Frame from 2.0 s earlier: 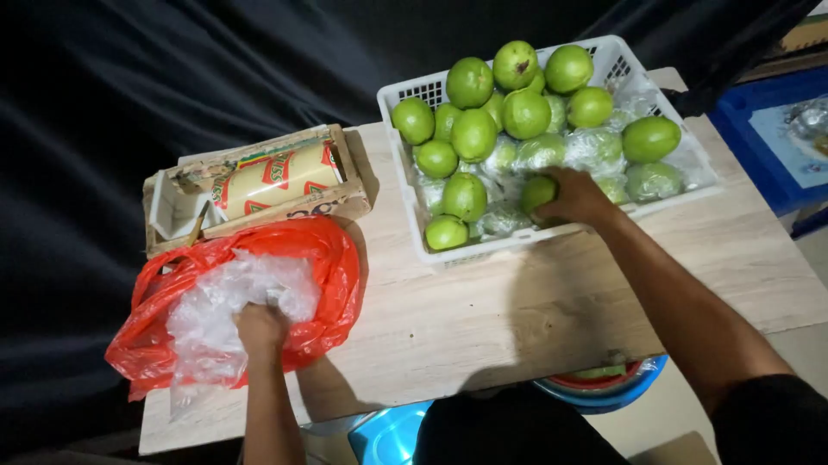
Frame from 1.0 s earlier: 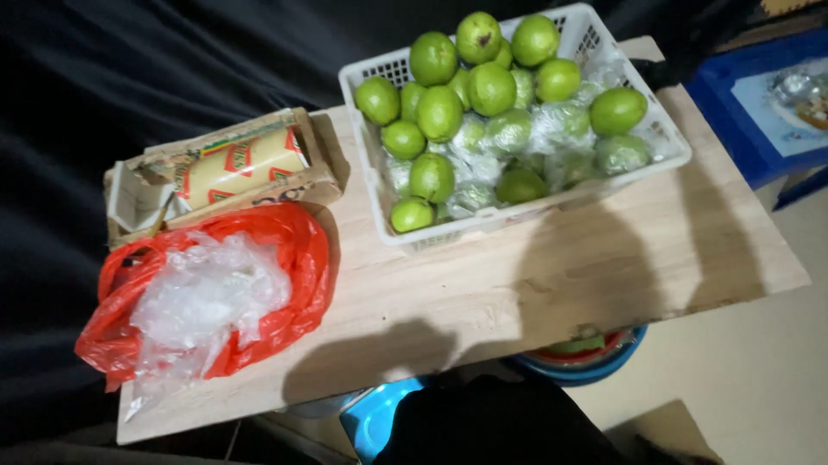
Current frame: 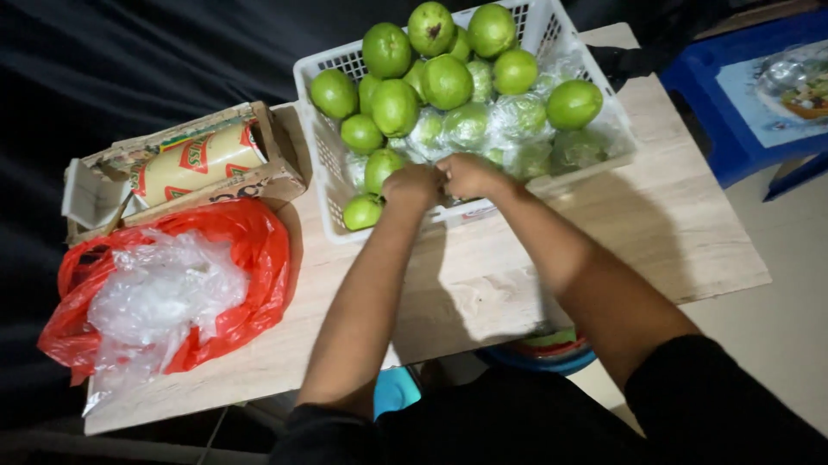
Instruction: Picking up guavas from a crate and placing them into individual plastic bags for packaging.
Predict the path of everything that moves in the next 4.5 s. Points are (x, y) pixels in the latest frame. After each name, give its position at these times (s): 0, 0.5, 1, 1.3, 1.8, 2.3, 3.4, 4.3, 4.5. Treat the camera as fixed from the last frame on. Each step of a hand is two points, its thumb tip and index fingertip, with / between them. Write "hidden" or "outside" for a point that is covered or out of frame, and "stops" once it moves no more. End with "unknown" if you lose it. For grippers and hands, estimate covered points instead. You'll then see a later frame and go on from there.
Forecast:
green guava: (430, 199) (432, 193) (429, 187) (431, 191) (431, 188) (431, 194) (431, 186) (414, 183) (408, 180)
clear plastic bag: (441, 187) (436, 181) (429, 170) (430, 160) (433, 157) (432, 171) (437, 157) (423, 160) (422, 140)
left hand: (441, 196)/(427, 189) (434, 170)/(438, 171) (402, 144)/(413, 145) (433, 160)/(427, 152) (408, 152)/(405, 155) (433, 164)/(425, 151) (413, 156)/(412, 147) (388, 119)/(386, 137) (410, 80)/(401, 97)
right hand: (447, 194)/(436, 184) (455, 176)/(445, 172) (456, 155)/(451, 158) (450, 153)/(451, 162) (465, 135)/(456, 138) (437, 159)/(433, 151) (476, 133)/(473, 134) (477, 132)/(467, 133) (479, 115)/(476, 118)

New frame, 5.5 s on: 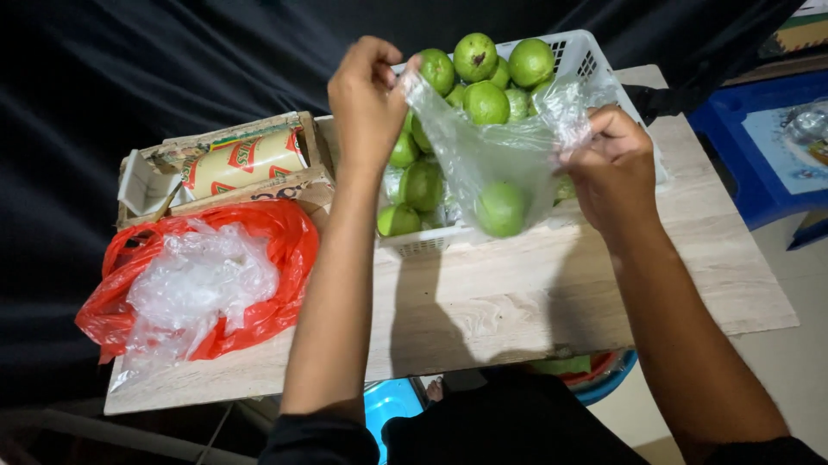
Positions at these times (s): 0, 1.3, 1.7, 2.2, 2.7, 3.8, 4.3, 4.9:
green guava: (501, 208) hidden (488, 187) (479, 170) (474, 173) (471, 191) stops
clear plastic bag: (492, 155) (486, 161) (458, 210) (431, 258) (189, 264) (213, 257) hidden hidden
clear plastic bag: (558, 186) (558, 186) (558, 186) (558, 186) (558, 186) (558, 186) (545, 179) (569, 167)
left hand: (423, 59)/(399, 74) (477, 115)/(489, 102) (426, 152)/(434, 148) (391, 253)/(390, 235) (212, 281)/(206, 286) (207, 277)/(170, 273) (303, 281)/(278, 266) (372, 277)/(357, 264)
right hand: (555, 163)/(578, 147) (473, 192)/(488, 183) (511, 188)/(483, 153) (511, 151)/(468, 151) (467, 201)/(482, 156) (482, 181)/(498, 175) (537, 179)/(538, 163) (554, 140)/(551, 141)

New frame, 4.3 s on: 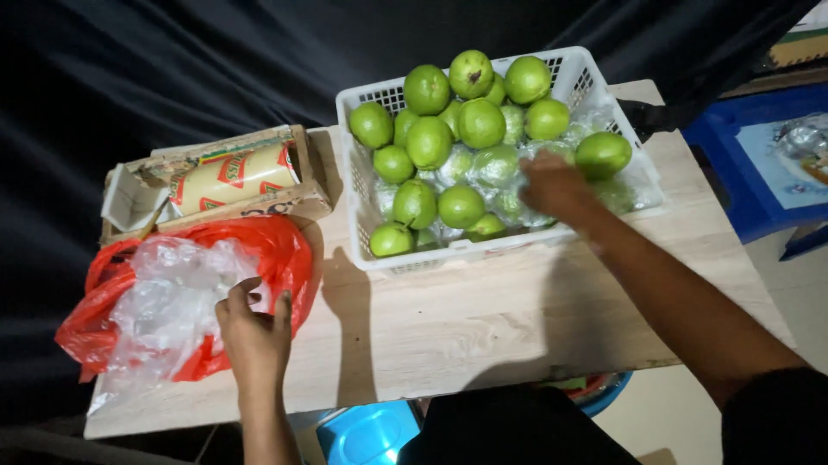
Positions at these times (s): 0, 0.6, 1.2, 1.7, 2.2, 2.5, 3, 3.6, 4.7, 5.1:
green guava: (546, 205) (549, 204) (531, 186) (493, 208) (507, 194) (484, 193) (498, 214) (496, 255) (483, 265) (495, 271)
clear plastic bag: (533, 194) (552, 186) (548, 148) (522, 172) (502, 175) (497, 162) (501, 169) (502, 193) (487, 250) (533, 209)
left hand: (283, 296)/(257, 281) (355, 293)/(339, 279) (520, 151)/(522, 149) (501, 162)/(491, 173) (474, 152)/(476, 144) (457, 143)/(453, 129) (417, 142)/(427, 149) (508, 190)/(486, 218) (488, 170)/(506, 189) (523, 185)/(541, 188)
right hand: (527, 191)/(527, 174) (542, 153)/(539, 155) (574, 79)/(586, 45) (531, 152)/(532, 142) (519, 119)/(518, 127) (541, 105)/(545, 110) (550, 109)/(555, 112) (531, 128)/(530, 123) (483, 208)/(476, 214) (465, 243)/(474, 247)

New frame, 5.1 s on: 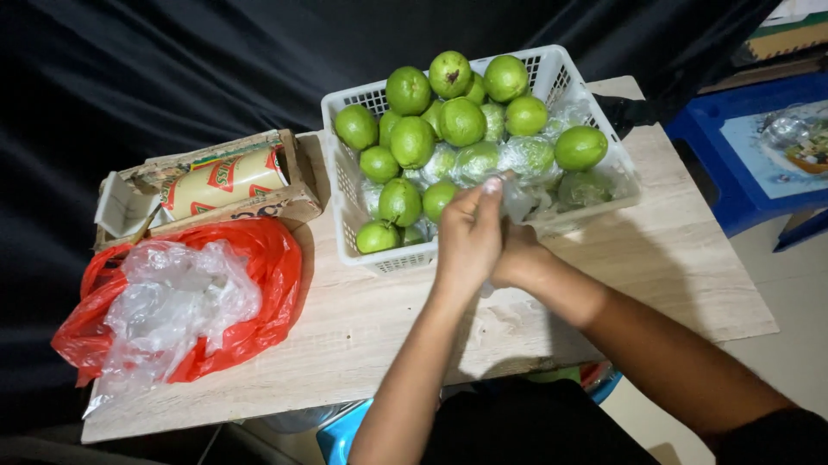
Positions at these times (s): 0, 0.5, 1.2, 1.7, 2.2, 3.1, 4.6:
green guava: (478, 268) (491, 273) (467, 226) (429, 169) (452, 168) (500, 192) hidden
clear plastic bag: (511, 207) (501, 252) (435, 269) (233, 271) (235, 279) (238, 290) hidden
large oval green guava: (581, 147) (581, 147) (581, 147) (581, 147) (581, 147) (581, 147) (615, 130)
clear plastic bag: (525, 155) (525, 155) (525, 155) (525, 155) (525, 155) (525, 155) (545, 159)
left hand: (501, 184)/(519, 187) (483, 199)/(501, 215) (451, 262)/(436, 196) (235, 268)/(198, 275) (246, 280)/(238, 273) (252, 254)/(225, 244) (543, 193)/(526, 148)
right hand: (452, 244)/(461, 247) (501, 295)/(519, 291) (505, 198)/(453, 210) (453, 149)/(442, 158) (468, 163)/(479, 157) (494, 221)/(499, 188) (595, 145)/(635, 113)

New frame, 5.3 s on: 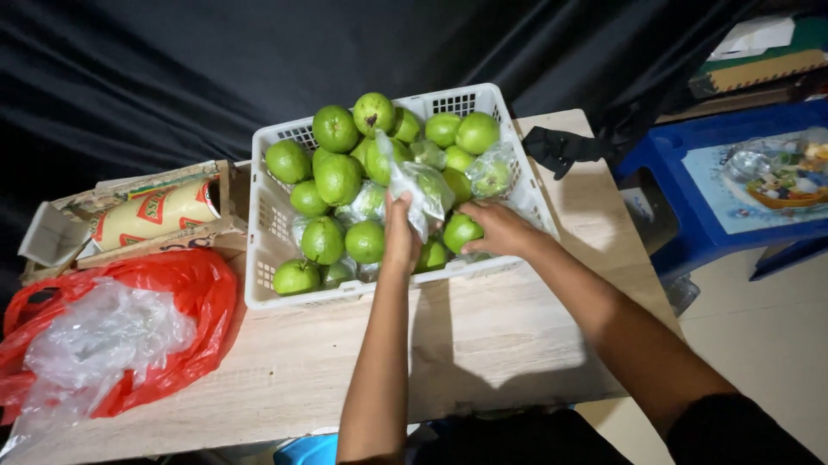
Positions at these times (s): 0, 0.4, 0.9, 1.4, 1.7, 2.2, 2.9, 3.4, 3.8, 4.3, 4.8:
green guava: (428, 194) (443, 206) (453, 215) (450, 226) (438, 219) (437, 220) (420, 224) (431, 214) stops
clear plastic bag: (419, 189) (435, 197) (446, 201) (452, 201) (430, 204) (424, 202) (415, 222) (432, 220) (438, 209) (422, 217) (434, 242)
left hand: (408, 188)/(397, 178) (420, 196)/(420, 194) (429, 202)/(435, 191) (438, 208)/(437, 200) (379, 206)/(387, 211) (370, 208)/(384, 203) (395, 219)/(393, 218) (392, 206)/(423, 208) (422, 203)/(418, 196) (394, 209)/(395, 204) (419, 229)/(420, 225)
right hand: (464, 252)/(459, 214) (482, 206)/(467, 187) (449, 201)/(448, 192) (455, 200)/(456, 196) (472, 184)/(471, 182) (475, 183)/(471, 186) (440, 204)/(434, 207) (461, 207)/(450, 191) (453, 223)/(448, 215) (428, 242)/(447, 214) (442, 247)/(437, 199)

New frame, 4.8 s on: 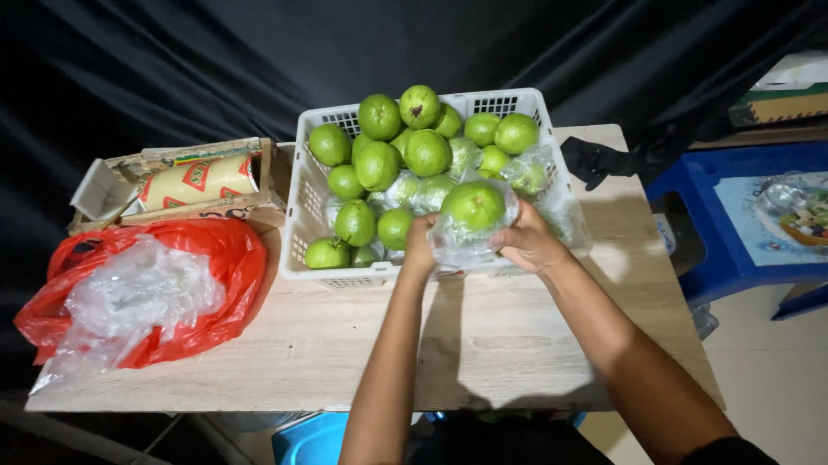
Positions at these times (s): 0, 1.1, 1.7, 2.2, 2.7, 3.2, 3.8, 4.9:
green guava: (474, 208) (243, 251) (233, 259) (347, 191) (450, 201) (433, 225) (438, 227) hidden
clear plastic bag: (468, 238) (328, 236) (230, 305) (187, 270) (187, 269) hidden hidden hidden
green guava: (528, 177) (528, 177) (528, 177) (528, 177) (528, 177) (528, 177) (531, 185) (460, 214)
clear plastic bag: (530, 172) (530, 172) (530, 172) (530, 172) (530, 172) (530, 172) (529, 177) (468, 205)
left hand: (451, 225)/(453, 221) (220, 261)/(263, 238) (243, 296)/(210, 258) (205, 274)/(199, 269) (213, 269)/(193, 255) (339, 236)/(324, 211) (432, 246)/(425, 212) (428, 225)/(440, 190)
right hand: (480, 240)/(479, 194) (337, 223)/(337, 182) (272, 237)/(248, 245) (383, 193)/(362, 181) (436, 228)/(474, 184) (418, 252)/(444, 215) (531, 184)/(541, 159) (498, 180)/(499, 172)

